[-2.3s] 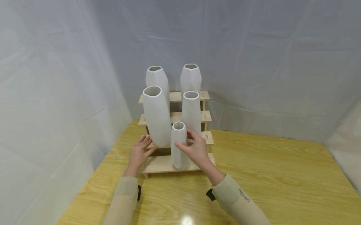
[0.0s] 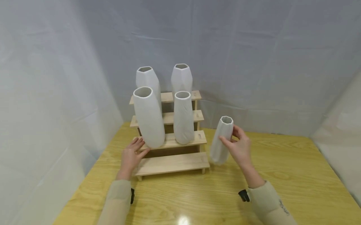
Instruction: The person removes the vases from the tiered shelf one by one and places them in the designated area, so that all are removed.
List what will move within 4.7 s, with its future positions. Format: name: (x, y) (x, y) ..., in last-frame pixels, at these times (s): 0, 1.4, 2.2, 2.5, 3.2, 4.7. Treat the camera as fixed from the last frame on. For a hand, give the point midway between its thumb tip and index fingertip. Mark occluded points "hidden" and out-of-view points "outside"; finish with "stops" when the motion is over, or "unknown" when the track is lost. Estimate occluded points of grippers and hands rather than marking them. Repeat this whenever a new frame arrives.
small white faceted vase: (222, 141) (248, 142) (262, 145) (268, 145) (279, 144) (297, 138)
right hand: (218, 130) (245, 132) (259, 134) (264, 134) (277, 134) (295, 128)

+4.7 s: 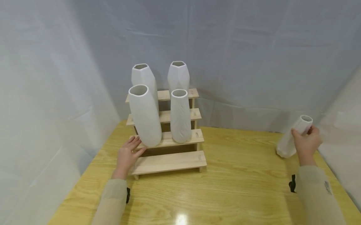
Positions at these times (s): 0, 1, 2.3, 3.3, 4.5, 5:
right hand: (293, 127) (296, 129) (295, 130) (255, 126) (220, 127) (210, 127)

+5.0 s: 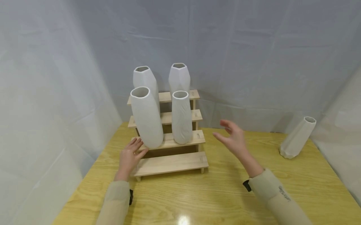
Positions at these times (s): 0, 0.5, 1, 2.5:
right hand: (211, 127) (201, 126) (192, 124) (178, 118)

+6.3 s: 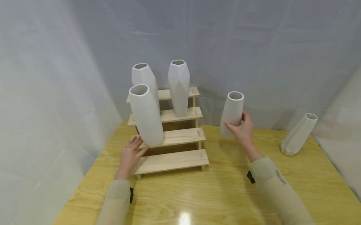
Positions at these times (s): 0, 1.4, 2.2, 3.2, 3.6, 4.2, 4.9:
white textured round-mouthed vase: hidden (259, 125) (273, 128) (276, 131) stops

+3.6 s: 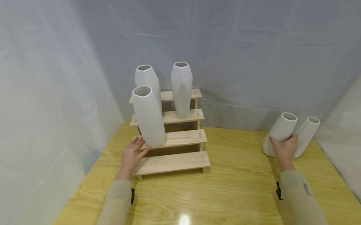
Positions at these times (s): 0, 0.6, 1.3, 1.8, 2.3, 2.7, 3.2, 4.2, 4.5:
right hand: (273, 134) (271, 134) (272, 134) (277, 130) (278, 128) (263, 126) (237, 124) (195, 126) (185, 126)

